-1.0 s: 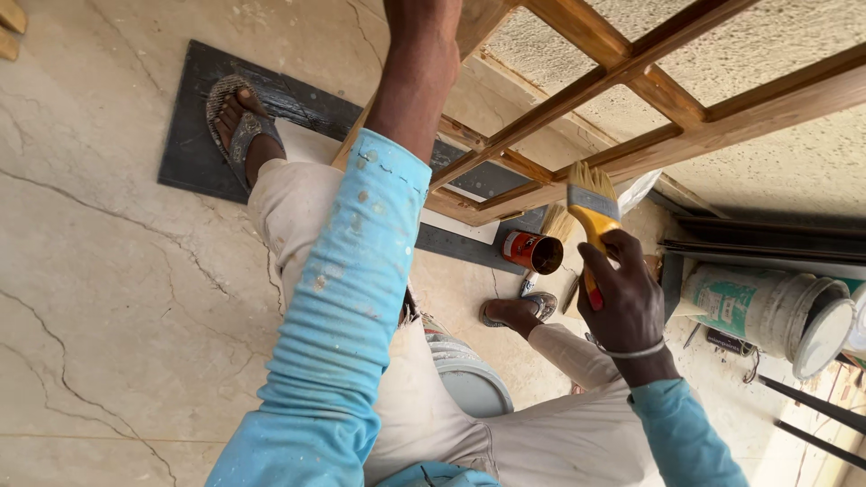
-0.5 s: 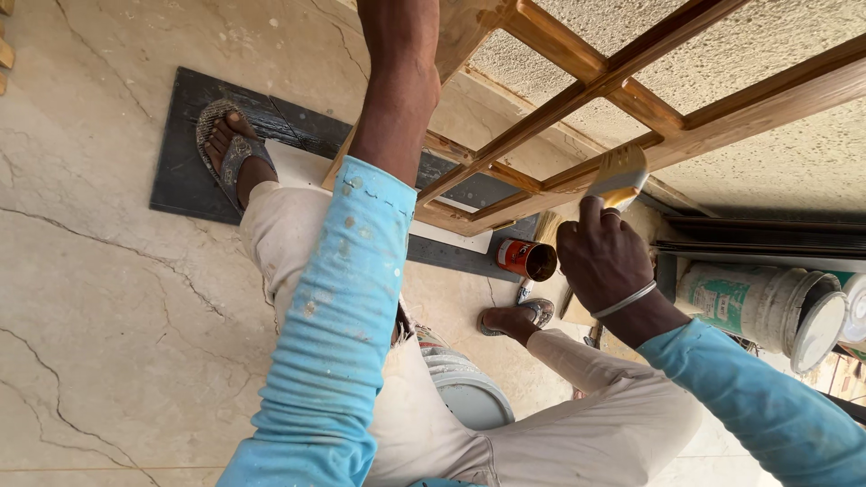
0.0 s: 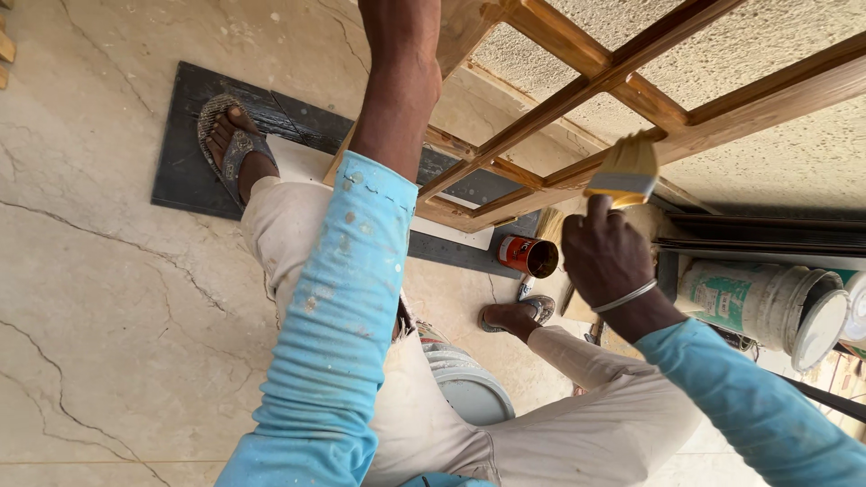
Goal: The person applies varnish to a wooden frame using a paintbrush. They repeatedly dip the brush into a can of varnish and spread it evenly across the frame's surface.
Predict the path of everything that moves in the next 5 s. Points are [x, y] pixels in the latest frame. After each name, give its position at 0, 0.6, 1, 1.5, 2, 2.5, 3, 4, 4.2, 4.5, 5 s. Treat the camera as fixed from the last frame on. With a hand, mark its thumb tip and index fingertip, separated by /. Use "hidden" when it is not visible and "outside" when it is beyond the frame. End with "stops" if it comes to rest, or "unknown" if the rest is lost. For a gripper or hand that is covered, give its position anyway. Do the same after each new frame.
yellow-handled paintbrush with red tip: [618, 189] [601, 213] [617, 229] [650, 234] [537, 225] [569, 217] [576, 209] [548, 280] [540, 277] [541, 281] [548, 294]
right hand: [570, 251]/[581, 240] [577, 258]/[586, 234] [590, 251]/[604, 234] [625, 266]/[640, 255] [540, 255]/[551, 241] [579, 246]/[580, 234] [580, 242]/[577, 232] [560, 279]/[560, 292] [555, 277]/[551, 289] [563, 286]/[556, 298] [566, 313]/[557, 311]

